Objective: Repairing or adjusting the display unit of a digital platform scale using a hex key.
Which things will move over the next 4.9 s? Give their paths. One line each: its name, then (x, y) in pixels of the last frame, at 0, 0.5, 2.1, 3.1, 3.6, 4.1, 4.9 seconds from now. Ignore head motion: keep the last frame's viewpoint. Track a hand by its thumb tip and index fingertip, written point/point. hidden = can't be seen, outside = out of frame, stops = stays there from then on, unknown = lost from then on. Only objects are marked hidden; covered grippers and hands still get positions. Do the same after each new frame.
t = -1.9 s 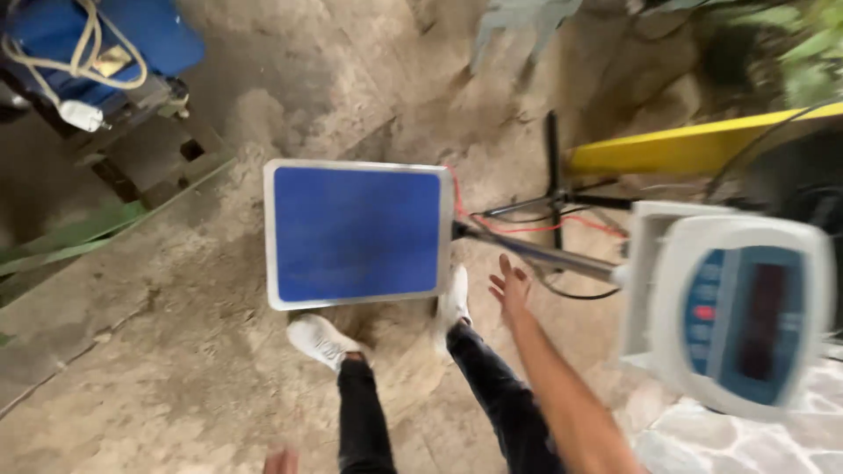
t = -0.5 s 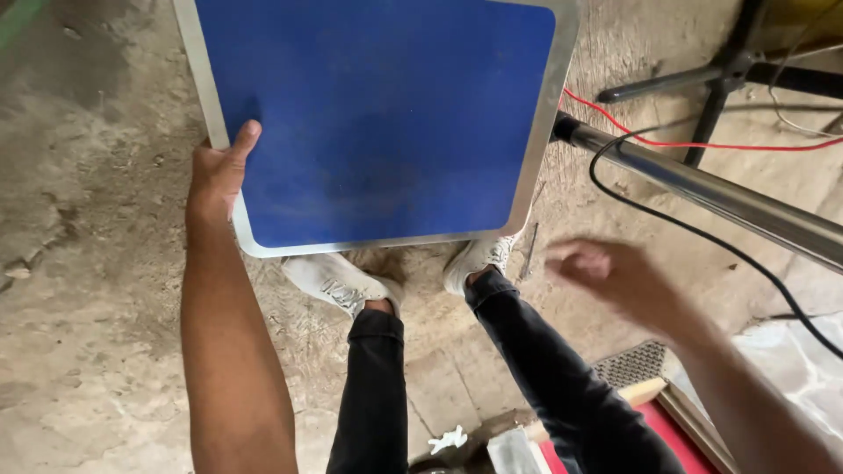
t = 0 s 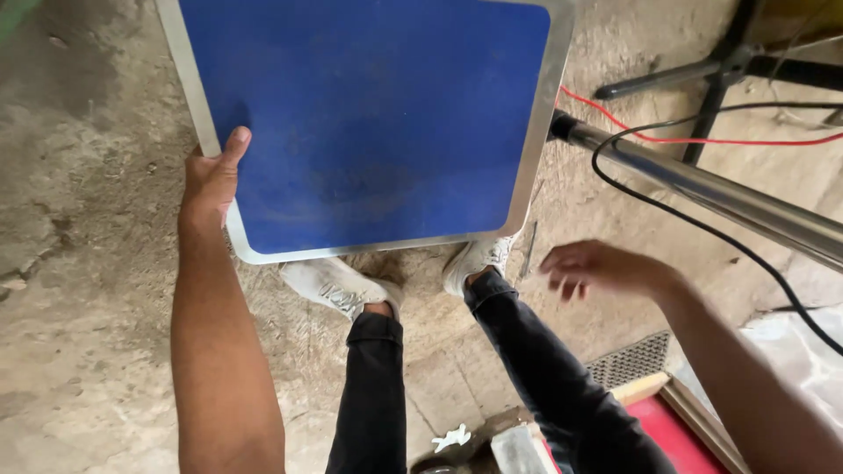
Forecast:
digital platform scale with blue top: (369, 116) (373, 126) hidden outside outside outside outside
right hand: (555, 259)/(546, 266) (634, 160)/(605, 150) unknown

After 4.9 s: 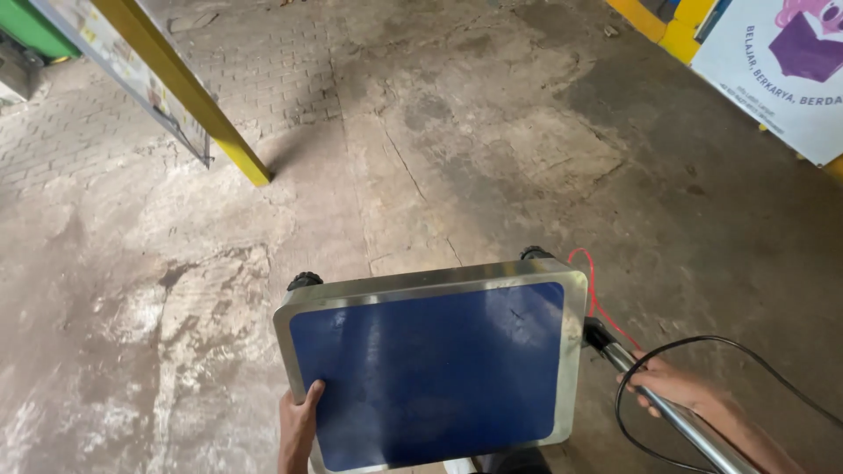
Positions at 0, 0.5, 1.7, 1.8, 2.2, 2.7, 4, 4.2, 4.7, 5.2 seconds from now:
digital platform scale with blue top: (428, 371) (436, 201) (396, 21) (393, 13) outside outside outside outside outside outside
left hand: (320, 381)/(320, 392) (353, 203)/(350, 217) (339, 22)/(339, 35) (339, 20)/(338, 33) outside/(332, 7) outside outside outside outside outside
right hand: (620, 380)/(624, 363) (587, 207)/(589, 199) (493, 10)/(498, 15) outside/(490, 4) outside outside outside outside outside outside

